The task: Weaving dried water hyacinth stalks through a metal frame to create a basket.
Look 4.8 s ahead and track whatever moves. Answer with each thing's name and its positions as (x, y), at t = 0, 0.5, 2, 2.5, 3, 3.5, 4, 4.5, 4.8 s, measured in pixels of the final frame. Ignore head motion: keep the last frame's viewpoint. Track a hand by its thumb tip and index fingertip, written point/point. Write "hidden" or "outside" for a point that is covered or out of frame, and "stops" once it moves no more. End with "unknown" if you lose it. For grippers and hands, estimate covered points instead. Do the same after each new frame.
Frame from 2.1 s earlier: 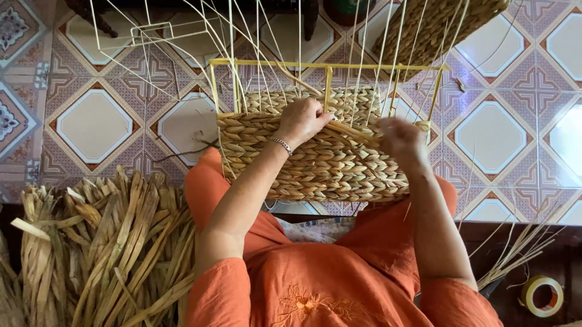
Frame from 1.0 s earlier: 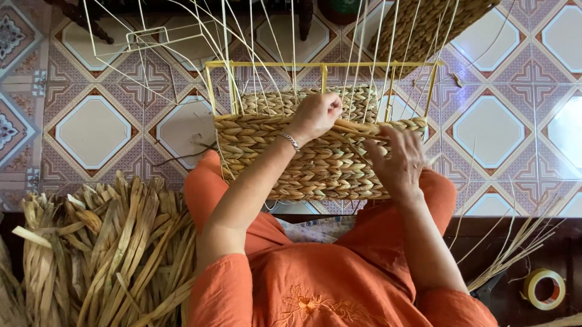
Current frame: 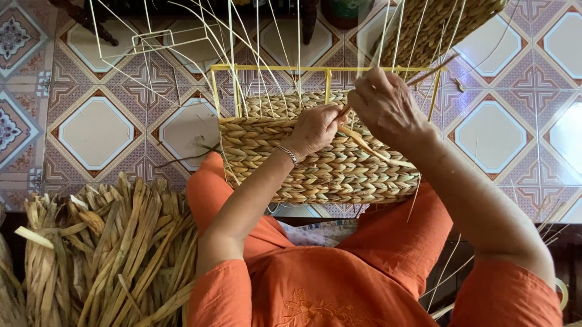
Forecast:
dried water hyacinth stalk: hidden hidden hidden (123, 280) (332, 151) (373, 149) (414, 147) (418, 142) (402, 146)
left hand: (336, 118)/(341, 118) (347, 119)/(346, 112) (155, 227)/(151, 222) (159, 204)/(158, 203) (317, 160)/(314, 149) (337, 119)/(332, 109) (328, 128)/(329, 125) (333, 115)/(333, 95) (330, 112)/(333, 114)
right hand: (357, 95)/(363, 98) (366, 119)/(369, 120) (381, 132)/(387, 131) (384, 130)/(389, 127) (338, 157)/(329, 149) unknown

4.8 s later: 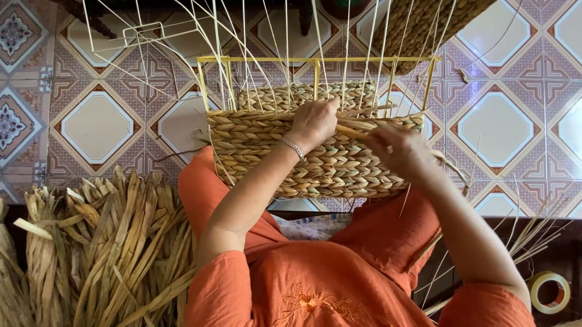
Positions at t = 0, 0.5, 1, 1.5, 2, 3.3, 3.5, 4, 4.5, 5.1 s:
dried water hyacinth stalk: (400, 141) (397, 146) (388, 140) (401, 137) (406, 129) (411, 143) (404, 140) (404, 133) (400, 122) (425, 121)
left hand: (328, 107)/(331, 108) (344, 133)/(344, 122) (344, 118)/(342, 113) (343, 97)/(345, 80) (352, 109)/(358, 113) (356, 103)/(352, 107) (357, 95)/(353, 97) (358, 105)/(358, 77) (366, 114)/(369, 115) (379, 129)/(375, 117)
right hand: (371, 141)/(377, 139) (389, 86)/(393, 87) (371, 117)/(376, 113) (378, 125)/(389, 122) (404, 133)/(414, 133) (394, 133)/(399, 132) (412, 136)/(411, 137) (389, 144)/(390, 116) (387, 119)/(386, 114) (386, 114)/(384, 118)

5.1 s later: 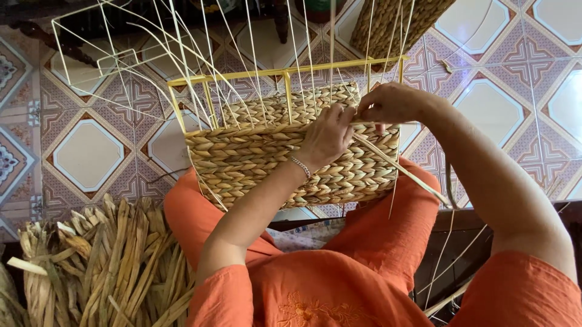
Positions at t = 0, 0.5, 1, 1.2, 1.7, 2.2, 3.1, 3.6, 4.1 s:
woven basket on metal frame: (293, 148) (288, 150) (287, 148) (286, 147) (287, 148) (283, 152) stops
dried water hyacinth stalk: (400, 118) (405, 123) (405, 132) (391, 128) (399, 104) (410, 103) (392, 127) (395, 127) (418, 101)
left hand: (356, 131)/(351, 120) (343, 121)/(339, 121) (347, 105)/(342, 88) (343, 97)/(352, 80) (344, 128)/(354, 126) (361, 127)/(351, 126) (347, 115)/(347, 115) (349, 105)/(352, 103) (356, 125)/(360, 123)
right hand: (361, 115)/(360, 119) (358, 124)/(367, 124) (402, 137)/(412, 128) (380, 149)/(392, 137) (394, 100)/(398, 101) (402, 101)/(408, 113) (364, 118)/(381, 110) (384, 138)/(388, 128) (393, 97)/(391, 100)

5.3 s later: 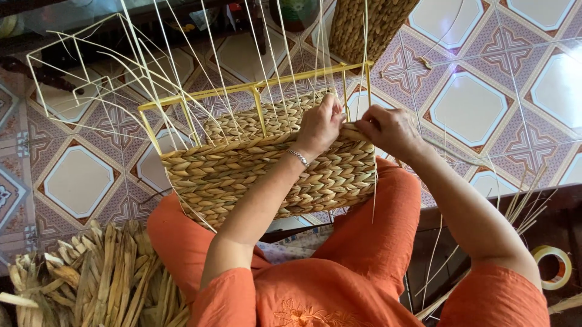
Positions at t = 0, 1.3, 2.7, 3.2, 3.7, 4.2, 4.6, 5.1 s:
dried water hyacinth stalk: (418, 138) (463, 108) (392, 127) (389, 131) (403, 136) (383, 130) (387, 136) (403, 144)
left hand: (345, 112)/(339, 108) (357, 110)/(353, 116) (359, 122)/(356, 113) (357, 122)/(353, 120) (353, 109)/(346, 99) (350, 115)/(355, 119) (358, 117)/(360, 119) (359, 109)/(358, 114)
right hand: (356, 124)/(367, 123) (388, 109)/(389, 110) (376, 108)/(370, 109) (361, 105)/(359, 108) (368, 100)/(376, 86) (366, 93)/(357, 93) (399, 97)/(392, 101) (378, 124)/(375, 130)

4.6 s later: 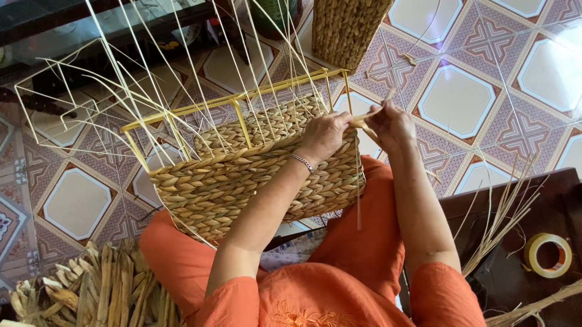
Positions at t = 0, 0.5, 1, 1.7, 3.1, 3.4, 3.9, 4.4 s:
woven basket on metal frame: (255, 168) (251, 169) (255, 167) (258, 166) (269, 152) (266, 158) (252, 161) (255, 165)
dried water hyacinth stalk: (377, 138) (393, 145) (386, 78) hidden hidden hidden (318, 55) (332, 90)
left hand: (349, 120)/(350, 122) (348, 113)/(348, 118) (335, 110)/(337, 110) (338, 112)/(338, 91) (172, 163)/(176, 167) (169, 161)/(175, 166) (216, 157)/(207, 149) (332, 132)/(325, 133)
right hand: (389, 98)/(382, 102) (368, 126)/(366, 132) (361, 107)/(360, 103) (359, 100)/(346, 106) (373, 100)/(366, 115) (371, 108)/(363, 123) (364, 123)/(361, 109) (348, 119)/(344, 110)

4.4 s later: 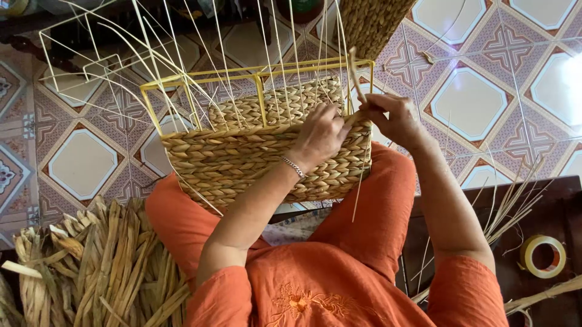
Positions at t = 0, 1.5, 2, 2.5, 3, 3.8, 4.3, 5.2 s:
woven basket on metal frame: (267, 147) (275, 145) (284, 133) (302, 146) (280, 145) (281, 142) (277, 145) (281, 140)
dried water hyacinth stalk: (355, 77) (338, 164) (351, 150) (370, 164) (357, 163) (349, 170) (287, 59) (327, 154)
dried water hyacinth stalk: hidden hidden (104, 304) (151, 236) (231, 160) (263, 161) (247, 171) (249, 184)
left hand: (348, 121)/(341, 122) (170, 181)/(169, 181) (117, 239)/(108, 242) (211, 175)/(204, 163) (370, 116)/(364, 108) (368, 132)/(373, 116) (350, 100)/(352, 85) (322, 115)/(321, 114)
right hand: (367, 109)/(364, 98) (372, 104)/(382, 101) (381, 95)/(384, 89) (400, 112)/(408, 111) (386, 117)/(392, 111) (372, 95)/(376, 89) (368, 106)/(366, 99) (361, 100)/(363, 102)

